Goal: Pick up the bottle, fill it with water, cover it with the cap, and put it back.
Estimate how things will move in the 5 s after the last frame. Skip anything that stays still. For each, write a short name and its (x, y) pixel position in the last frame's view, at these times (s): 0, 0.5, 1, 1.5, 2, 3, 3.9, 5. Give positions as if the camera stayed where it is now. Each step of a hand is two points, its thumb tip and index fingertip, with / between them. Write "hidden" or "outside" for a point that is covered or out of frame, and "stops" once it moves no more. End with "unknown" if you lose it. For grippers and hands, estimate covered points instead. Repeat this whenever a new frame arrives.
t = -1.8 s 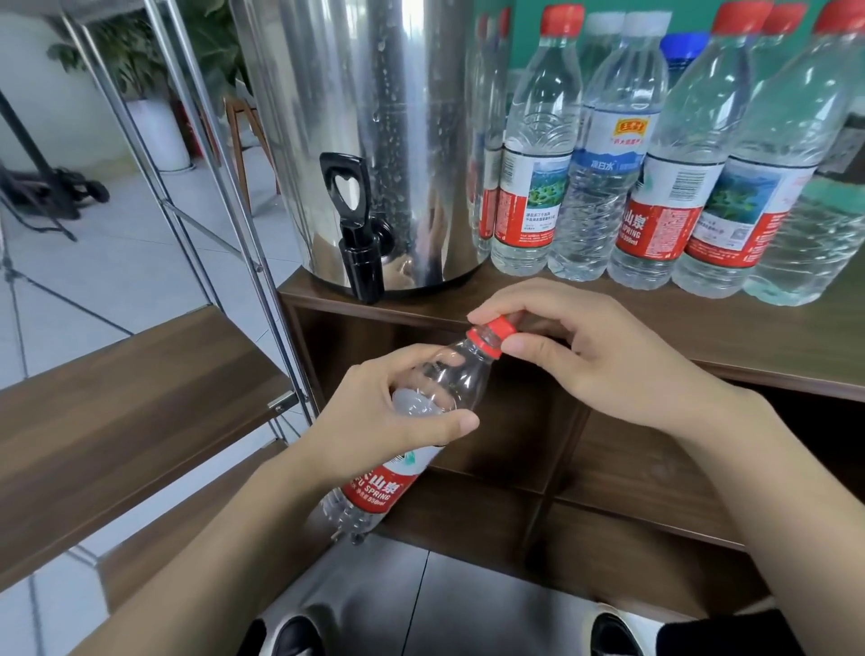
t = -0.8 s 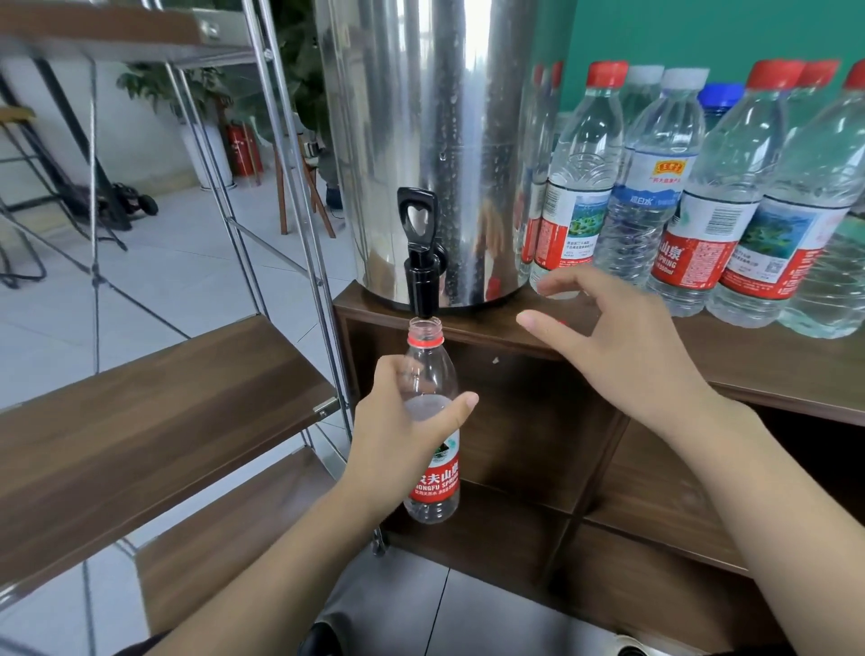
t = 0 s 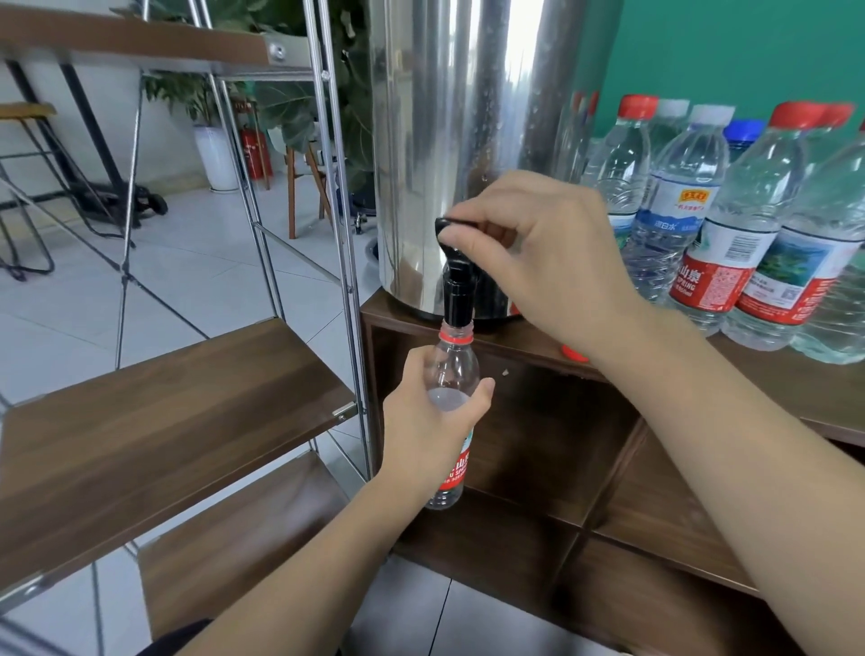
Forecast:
black dispenser tap lever: (456, 238) (444, 283) stops
left hand: (491, 383)/(455, 356) (489, 381)/(458, 356) (487, 368)/(459, 353) stops
right hand: (453, 226)/(450, 219) (501, 298)/(498, 274) (548, 342)/(554, 328) (547, 342)/(553, 334) (552, 341)/(555, 335) (553, 341)/(554, 336) (554, 339)/(553, 334) (563, 357)/(576, 342)

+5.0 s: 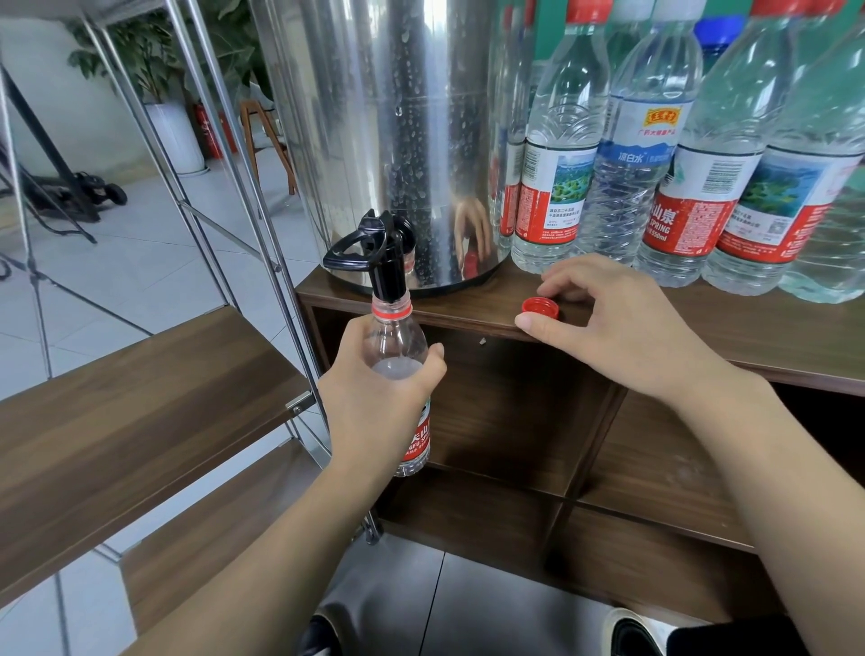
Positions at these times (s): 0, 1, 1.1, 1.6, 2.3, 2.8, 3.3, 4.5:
red bottle cap: (539, 308) (527, 307) (526, 308) stops
right hand: (521, 324)/(537, 305) (510, 314)/(525, 306) (512, 314)/(526, 305) (511, 315)/(525, 305) (511, 315)/(523, 304) (507, 317)/(516, 302) stops

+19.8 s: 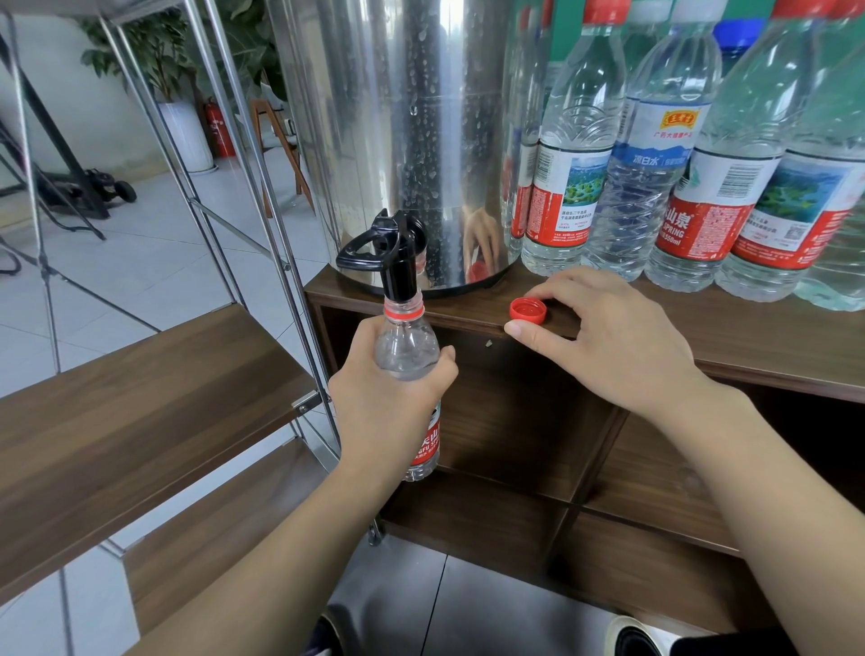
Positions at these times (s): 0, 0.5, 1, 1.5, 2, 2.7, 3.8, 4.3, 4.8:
clear plastic bottle with red label: (409, 387) (410, 387) (410, 386) (409, 388) (411, 388) (413, 385) (405, 389) (402, 406) (406, 439)
red bottle cap: (527, 311) (527, 311) (527, 311) (527, 311) (527, 311) (527, 311) (527, 311) (485, 320) (423, 337)
black dispenser tap lever: (366, 250) (366, 250) (366, 250) (366, 250) (366, 250) (381, 254) (395, 185) stops
left hand: (451, 347)/(416, 334) (449, 347)/(416, 334) (449, 347)/(415, 332) (450, 348)/(418, 335) (452, 348)/(419, 336) (453, 344)/(414, 322) (448, 353)/(409, 331) (445, 366)/(409, 349) (462, 405)/(420, 371)
right hand: (516, 321)/(524, 299) (515, 320)/(525, 298) (515, 321)/(524, 299) (514, 320)/(527, 298) (514, 305)/(527, 279) (372, 264)/(373, 228) (502, 314)/(520, 283) (480, 341)/(471, 296) (426, 367)/(411, 312)

